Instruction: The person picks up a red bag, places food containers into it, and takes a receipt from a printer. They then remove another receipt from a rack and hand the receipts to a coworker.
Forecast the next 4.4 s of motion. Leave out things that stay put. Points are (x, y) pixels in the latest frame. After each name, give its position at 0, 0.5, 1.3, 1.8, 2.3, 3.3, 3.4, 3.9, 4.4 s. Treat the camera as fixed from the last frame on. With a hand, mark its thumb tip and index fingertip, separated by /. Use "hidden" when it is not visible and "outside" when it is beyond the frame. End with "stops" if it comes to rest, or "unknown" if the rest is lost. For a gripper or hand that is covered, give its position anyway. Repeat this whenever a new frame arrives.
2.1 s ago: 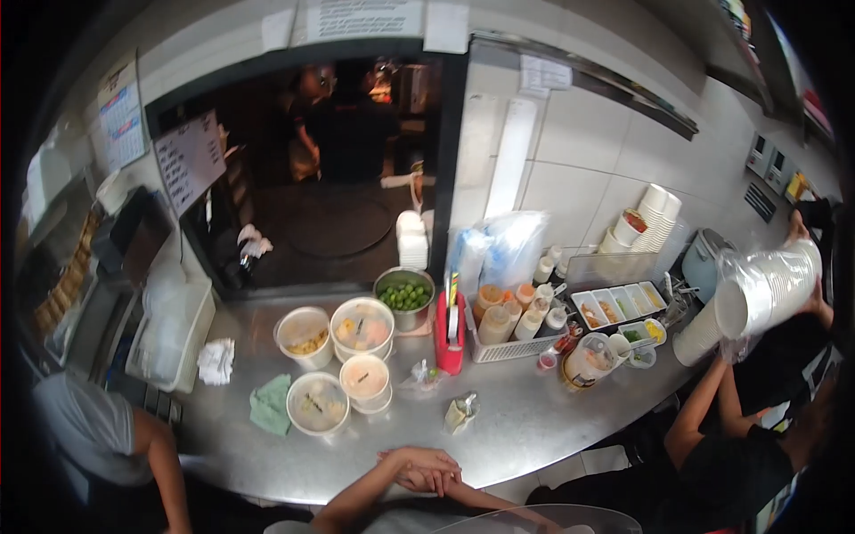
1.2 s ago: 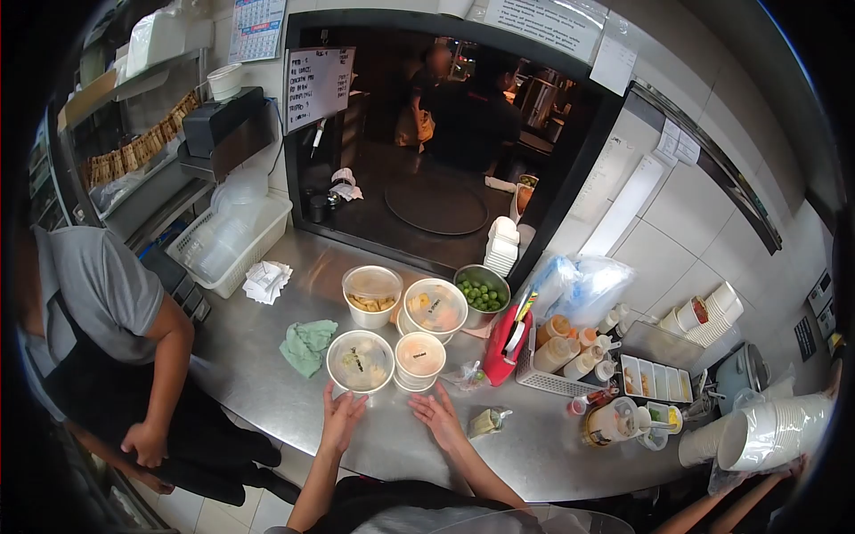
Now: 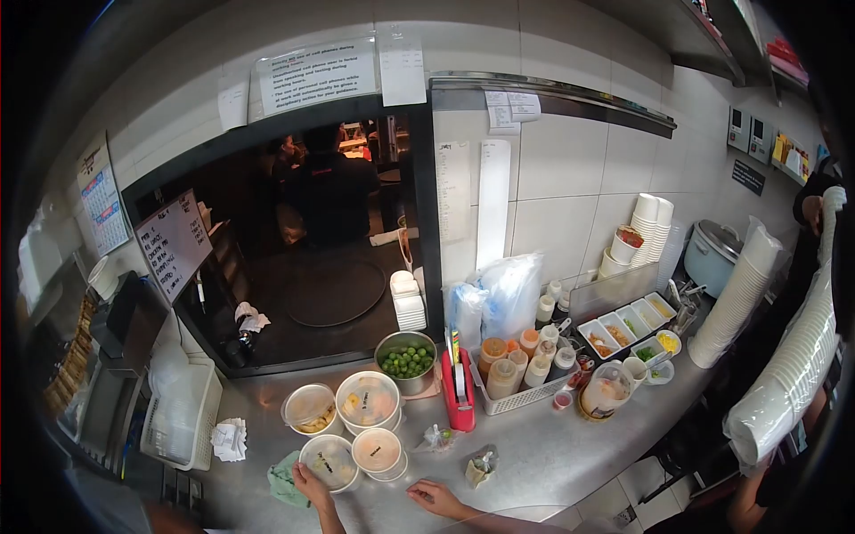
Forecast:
left hand: (300, 464)/(303, 460) (304, 474)/(290, 468) (409, 526)/(380, 510) (417, 523)/(400, 505) (417, 523)/(399, 505) (392, 482)/(369, 471) (388, 484)/(374, 473) (378, 475)/(377, 478) (286, 443)/(288, 444)
right hand: (411, 495)/(409, 491) (412, 498)/(407, 486) (433, 527)/(424, 508) (434, 527)/(425, 505) (433, 528)/(422, 506) (431, 528)/(419, 509) unknown

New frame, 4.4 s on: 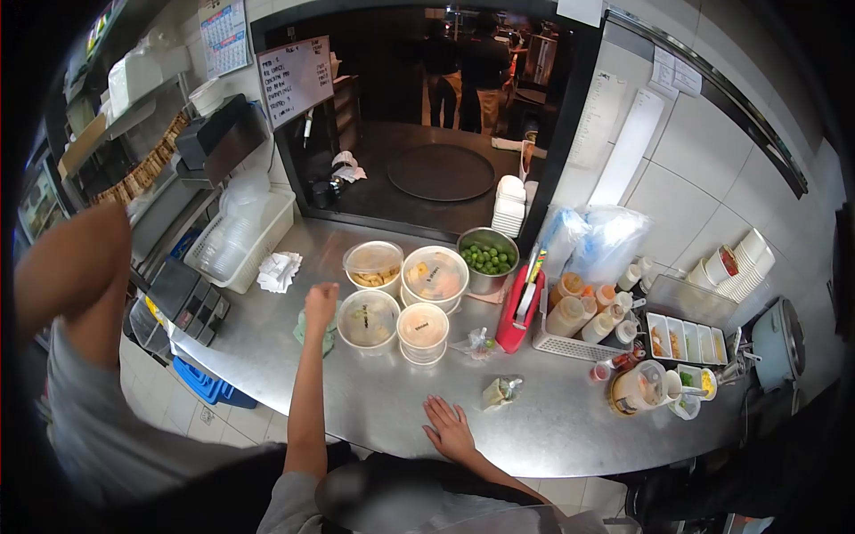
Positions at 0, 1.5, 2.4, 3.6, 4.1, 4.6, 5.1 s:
lidded white tub of golden fried food: (374, 268) (362, 300) (374, 248) stops
lidded white tub of pale food: (369, 322) (367, 334) (374, 289) stops
left hand: (335, 287)/(336, 290) (329, 335)/(331, 334) (353, 326)/(347, 316) (361, 365)/(347, 342) (361, 362)/(344, 339) (358, 357)/(336, 337) (370, 373)/(343, 346)

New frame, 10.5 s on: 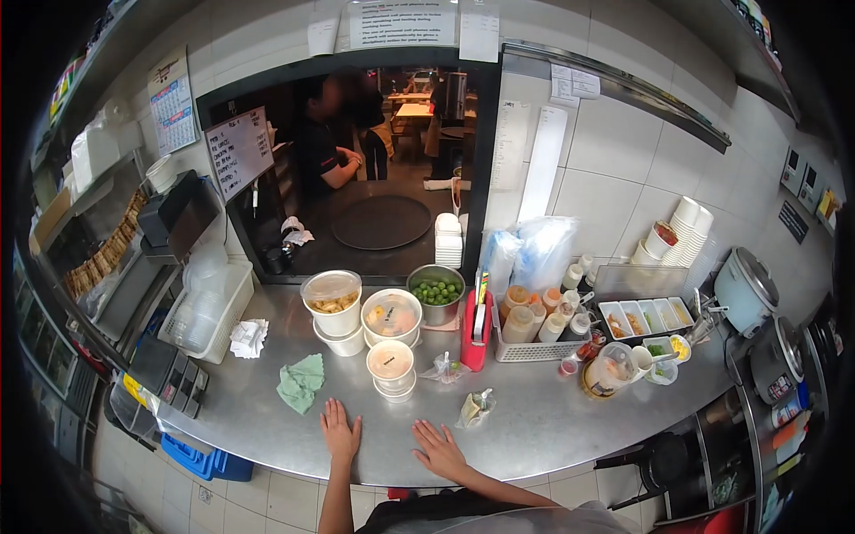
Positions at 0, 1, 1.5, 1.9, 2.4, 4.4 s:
left hand: (359, 419)/(337, 402) (357, 422)/(332, 406) (373, 424)/(371, 415) unknown
right hand: (415, 452)/(416, 428) (415, 451)/(417, 425) (400, 453)/(395, 433) unknown

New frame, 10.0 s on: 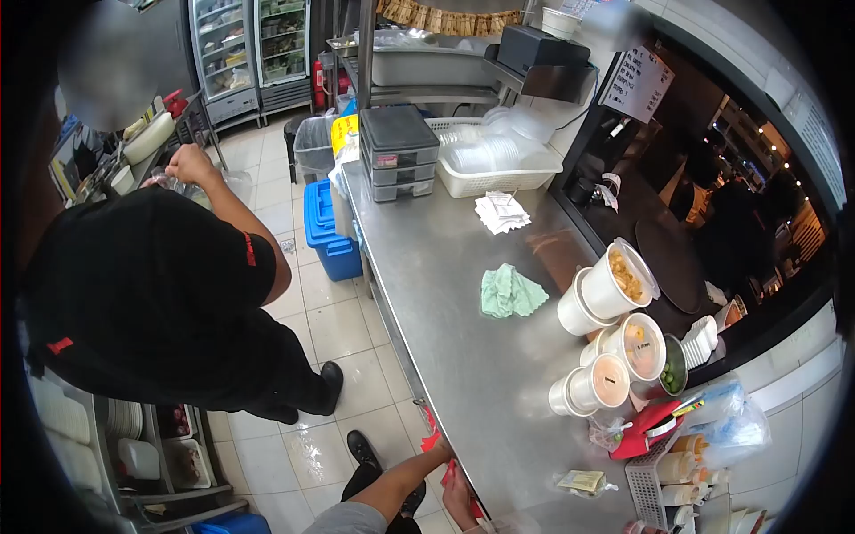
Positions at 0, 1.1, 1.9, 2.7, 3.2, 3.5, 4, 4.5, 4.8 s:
red bag: (441, 454) (464, 478) outside outside outside outside outside outside outside
left hand: (464, 455)/(466, 438) (435, 465)/(440, 468) outside outside outside outside outside outside outside
right hand: (448, 471)/(450, 463) (486, 519)/(479, 496) outside outside outside outside outside outside outside

